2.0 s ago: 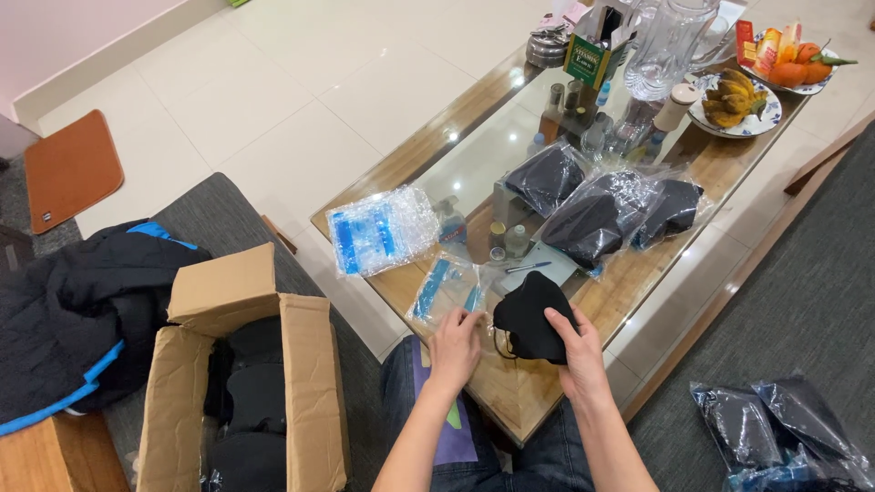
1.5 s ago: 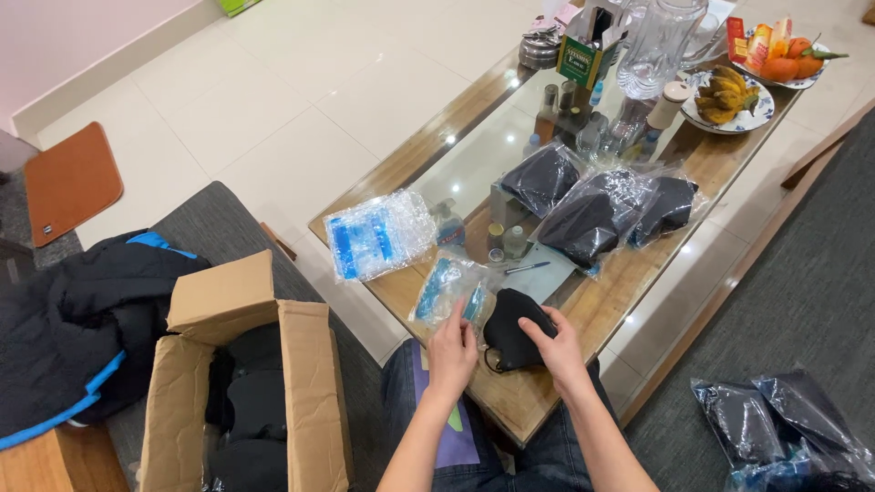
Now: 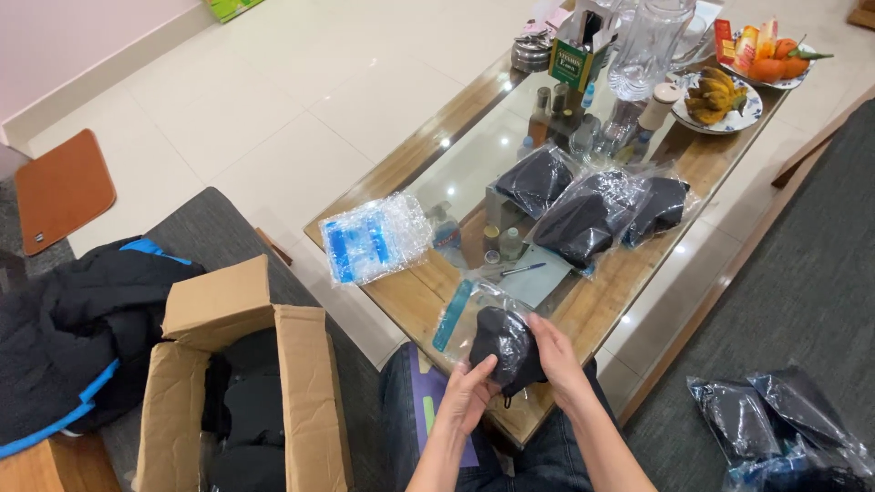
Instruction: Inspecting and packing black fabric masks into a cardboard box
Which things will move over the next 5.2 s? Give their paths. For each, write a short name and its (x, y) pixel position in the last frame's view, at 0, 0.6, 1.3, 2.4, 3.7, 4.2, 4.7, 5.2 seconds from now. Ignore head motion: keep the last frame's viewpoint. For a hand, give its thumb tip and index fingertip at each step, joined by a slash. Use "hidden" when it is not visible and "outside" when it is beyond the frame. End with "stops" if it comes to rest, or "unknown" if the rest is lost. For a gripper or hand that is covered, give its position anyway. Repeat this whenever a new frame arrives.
stack of black fabric masks: (503, 348) (473, 337) (501, 329) (512, 251) (539, 213) stops
clear plastic bag with blue print: (484, 328) (477, 337) (504, 328) (514, 250) (537, 213) stops
left hand: (494, 357)/(490, 335) (488, 356)/(489, 345) (514, 401)/(511, 412) (473, 337)/(452, 307) (471, 394)/(472, 376) (188, 420)/(184, 398) (250, 452)/(243, 416) outside/(259, 446)
right hand: (531, 315)/(512, 319) (512, 340)/(511, 319) (517, 337)/(524, 294) (507, 269)/(521, 252) (512, 291)/(505, 266) (483, 385)/(473, 379) stops

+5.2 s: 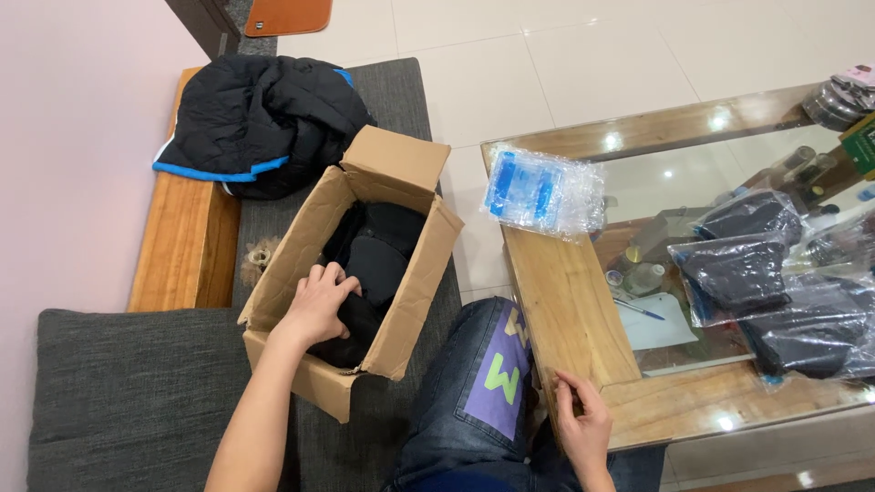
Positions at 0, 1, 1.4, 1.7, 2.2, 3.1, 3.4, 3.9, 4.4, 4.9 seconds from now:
stack of black fabric masks: (350, 320) (583, 368) (611, 368) (605, 366) (607, 368) (595, 364) (613, 344) (565, 338) (574, 342) (569, 347)
left hand: (344, 340)/(356, 297) (581, 381)/(588, 349) (582, 366)/(608, 321) (592, 372)/(618, 329) (575, 381)/(635, 350) (573, 371)/(604, 340) (582, 385)/(572, 356) (574, 358)/(569, 335) (580, 363)/(574, 343) (567, 371)/(563, 346)
right hand: (561, 385)/(555, 376) (577, 383)/(607, 336) (603, 372)/(624, 356) (596, 372)/(615, 354) (601, 381)/(617, 360) (599, 388)/(608, 359) (624, 368)/(646, 349) (608, 376)/(640, 350) (604, 377)/(632, 352) (619, 374)/(615, 367)

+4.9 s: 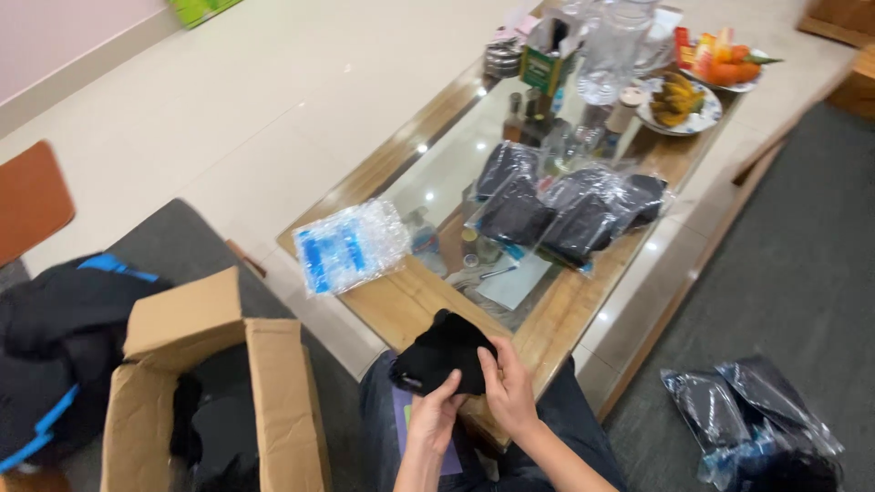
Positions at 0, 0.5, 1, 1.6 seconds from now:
stack of black fabric masks: (443, 357) (414, 360) (421, 357) (430, 357)
left hand: (458, 374)/(445, 355) (432, 372)/(416, 356) (439, 371)/(425, 354) (448, 371)/(431, 352)
right hand: (482, 352)/(478, 347) (492, 346)/(496, 337) (491, 350)/(488, 325) (494, 348)/(490, 324)

